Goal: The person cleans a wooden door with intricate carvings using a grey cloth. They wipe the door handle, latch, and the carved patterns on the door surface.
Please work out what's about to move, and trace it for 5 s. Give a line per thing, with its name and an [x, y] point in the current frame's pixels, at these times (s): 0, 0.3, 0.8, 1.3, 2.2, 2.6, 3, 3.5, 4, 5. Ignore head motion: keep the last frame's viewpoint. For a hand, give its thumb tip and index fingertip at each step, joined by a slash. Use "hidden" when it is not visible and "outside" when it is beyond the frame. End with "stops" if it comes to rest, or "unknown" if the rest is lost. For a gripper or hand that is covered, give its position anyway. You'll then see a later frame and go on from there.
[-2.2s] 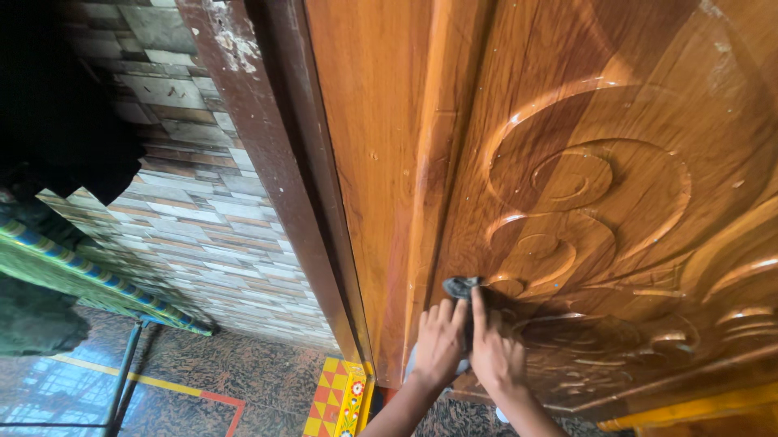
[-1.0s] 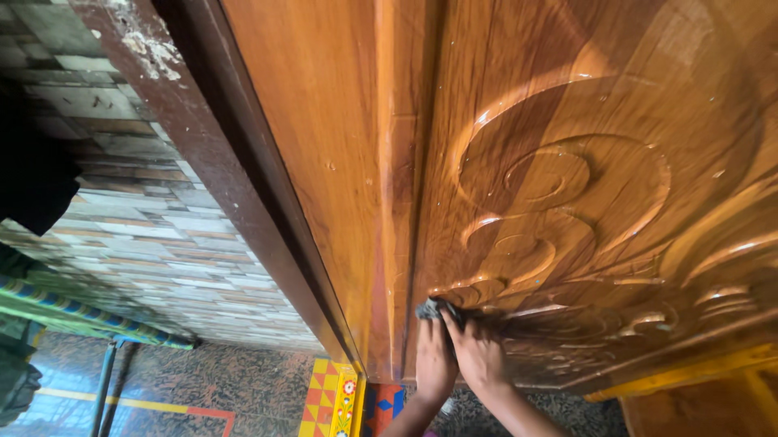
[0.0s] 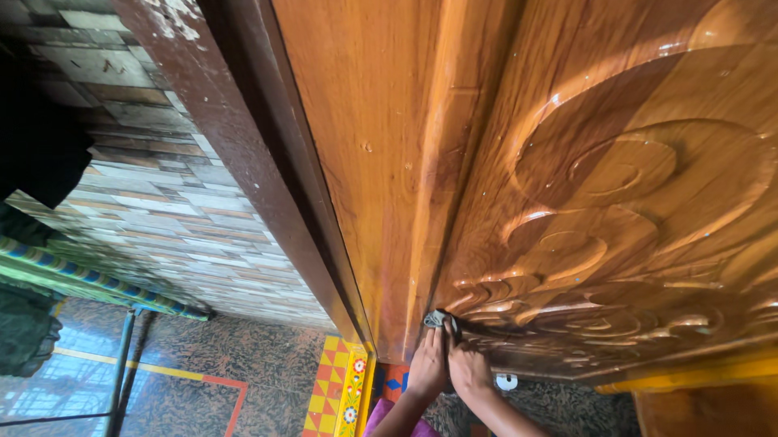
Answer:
grey cleaning cloth: [440, 322] [444, 323] [464, 336] [474, 343] [499, 311] [475, 309] [504, 305] [527, 316] [548, 304] [588, 308]
left hand: [445, 348]/[442, 325] [456, 341]/[449, 324] [462, 345]/[456, 319] [472, 344]/[473, 326] [501, 340]/[494, 317] [486, 340]/[483, 315] [512, 334]/[506, 303] [517, 345]/[519, 318] [541, 334]/[543, 309] [584, 337]/[587, 307]
right hand: [460, 352]/[451, 317] [473, 361]/[456, 322] [477, 366]/[474, 331] [482, 368]/[479, 336] [516, 347]/[512, 312] [507, 349]/[491, 311] [528, 345]/[509, 300] [527, 341]/[533, 323] [536, 332]/[547, 312] [585, 339]/[593, 322]

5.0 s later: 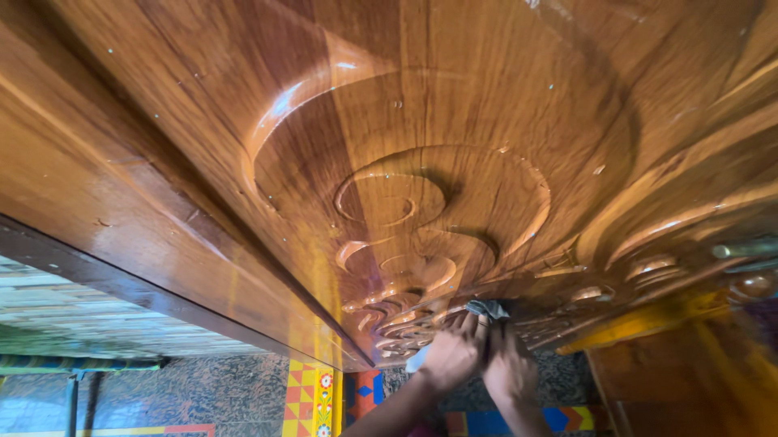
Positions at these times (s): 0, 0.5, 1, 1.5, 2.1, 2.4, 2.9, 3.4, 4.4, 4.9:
grey cleaning cloth: [485, 312] [455, 326] [480, 315] [474, 322] [552, 313] [564, 331] [559, 327] [622, 331] [574, 378] [630, 323]
left hand: [478, 342]/[480, 313] [447, 355]/[447, 334] [474, 343]/[473, 319] [473, 355]/[470, 329] [533, 348]/[545, 316] [538, 351]/[543, 321] [535, 355]/[540, 338] [537, 329]/[535, 321] [489, 291]/[478, 294] [491, 291]/[480, 298]
right hand: [489, 341]/[494, 324] [461, 358]/[466, 338] [487, 346]/[494, 325] [484, 357]/[486, 330] [553, 317]/[566, 304] [587, 297]/[592, 293] [585, 291]/[595, 285] [648, 289]/[654, 283] [522, 288]/[522, 280] [667, 197]/[692, 180]

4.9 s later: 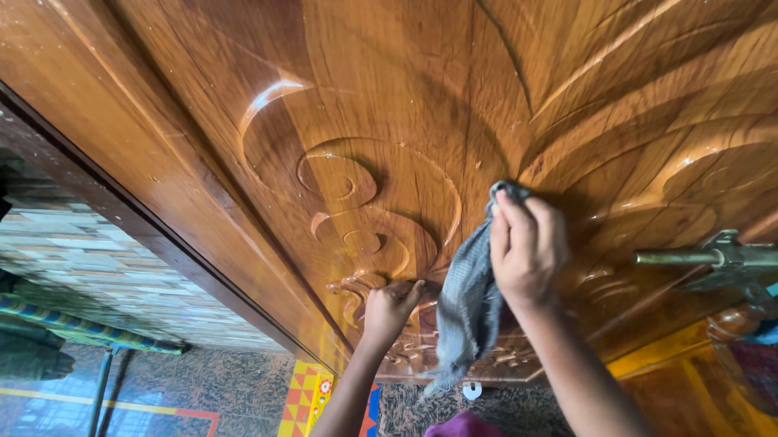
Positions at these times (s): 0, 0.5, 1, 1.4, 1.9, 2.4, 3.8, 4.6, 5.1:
grey cleaning cloth: [469, 294] [446, 294] [428, 299] [403, 300] [388, 299] [406, 306] [319, 338] [381, 330] [369, 340]
left hand: [422, 287]/[416, 293] [419, 286]/[412, 293] [421, 293]/[416, 299] [415, 303]/[407, 308] [400, 303]/[404, 299] [410, 298]/[409, 298] [299, 332]/[309, 332] [313, 333]/[322, 334] [317, 343]/[323, 337]
right hand: [497, 212]/[506, 201] [434, 201]/[426, 182] [436, 200]/[432, 188] [330, 178]/[313, 165] [384, 191]/[366, 175] [402, 230]/[383, 212] [321, 288]/[309, 274] [405, 261]/[395, 257] [393, 288]/[394, 284]

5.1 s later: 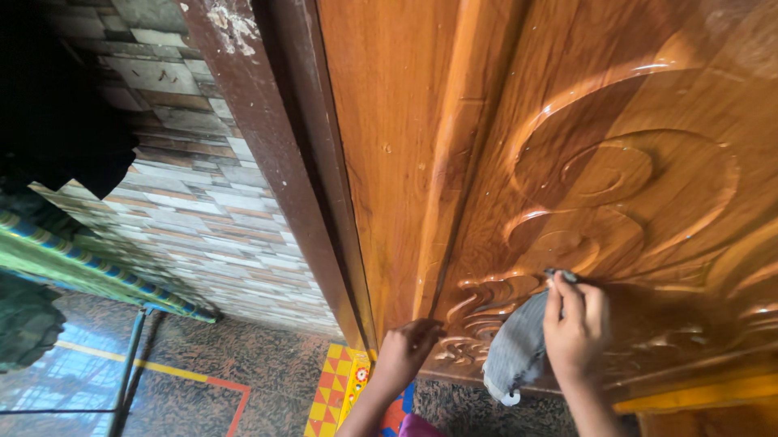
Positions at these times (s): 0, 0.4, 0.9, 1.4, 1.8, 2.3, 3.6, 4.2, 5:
grey cleaning cloth: [520, 340] [492, 345] [470, 344] [453, 349] [461, 351] [604, 331] outside outside outside
left hand: [438, 333]/[439, 326] [403, 349]/[407, 341] [409, 354]/[412, 347] [412, 358]/[414, 350] [426, 362]/[429, 355] [532, 325]/[529, 318] [690, 229]/[722, 203] [693, 228]/[723, 203] [693, 223]/[714, 203]
right hand: [554, 283]/[559, 279] [529, 288]/[536, 280] [480, 300]/[479, 286] [468, 313]/[460, 293] [476, 314]/[468, 296] [681, 282]/[689, 270] outside outside outside

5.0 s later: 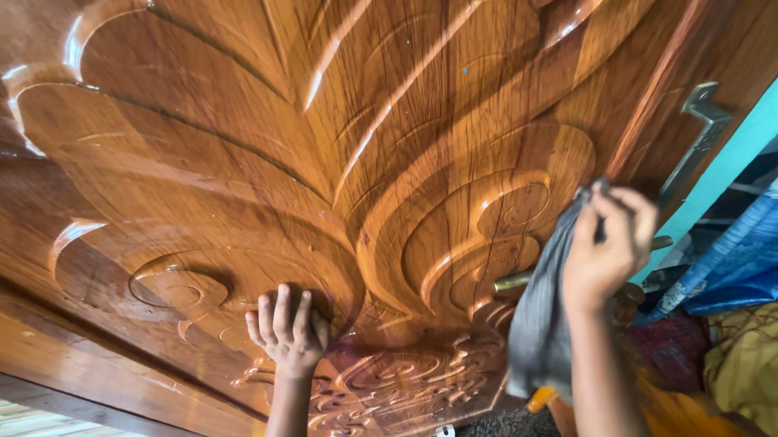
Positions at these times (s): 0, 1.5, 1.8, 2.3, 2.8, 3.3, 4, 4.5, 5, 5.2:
grey cleaning cloth: [543, 303] [468, 376] [480, 365] [521, 361] [513, 384] [530, 367] [577, 366] [597, 357] [612, 360] [585, 377]
left hand: [312, 308]/[307, 292] [320, 311]/[312, 296] [322, 308]/[314, 292] [321, 310]/[312, 293] [319, 316]/[310, 297] [322, 318]/[311, 299] [325, 303]/[312, 284] [324, 309]/[311, 290] [333, 317]/[319, 298] [334, 321]/[322, 302]
right hand: [588, 210]/[592, 203] [470, 320]/[468, 307] [514, 324]/[514, 306] [529, 336]/[527, 315] [532, 348]/[529, 323] [542, 344]/[544, 320] [618, 307]/[629, 308] [634, 304]/[647, 302] [642, 305]/[649, 303] [605, 331]/[613, 328]

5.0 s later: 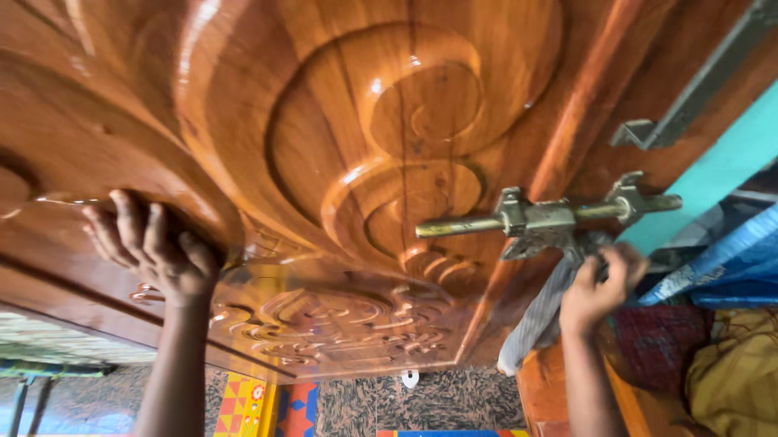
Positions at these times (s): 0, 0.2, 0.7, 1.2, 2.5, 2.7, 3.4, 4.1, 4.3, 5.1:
grey cleaning cloth: [539, 310] [511, 322] [465, 339] [376, 292] [414, 363] [372, 356] [373, 363] [381, 358] stops
left hand: [181, 229]/[155, 204] [189, 234]/[167, 210] [178, 241]/[152, 220] outside/[212, 425] [361, 338]/[357, 327] [334, 304]/[335, 311] [329, 306]/[336, 312] [322, 316]/[329, 320] [322, 317]/[329, 322] [315, 327]/[327, 328]
right hand: [591, 253]/[599, 251] [545, 276]/[555, 275] [481, 281]/[497, 277] [367, 302]/[364, 293] [423, 321]/[419, 309] [352, 312]/[349, 302] [384, 324]/[386, 313] [394, 334]/[403, 318] [397, 338]/[403, 325] [394, 334]/[396, 327]

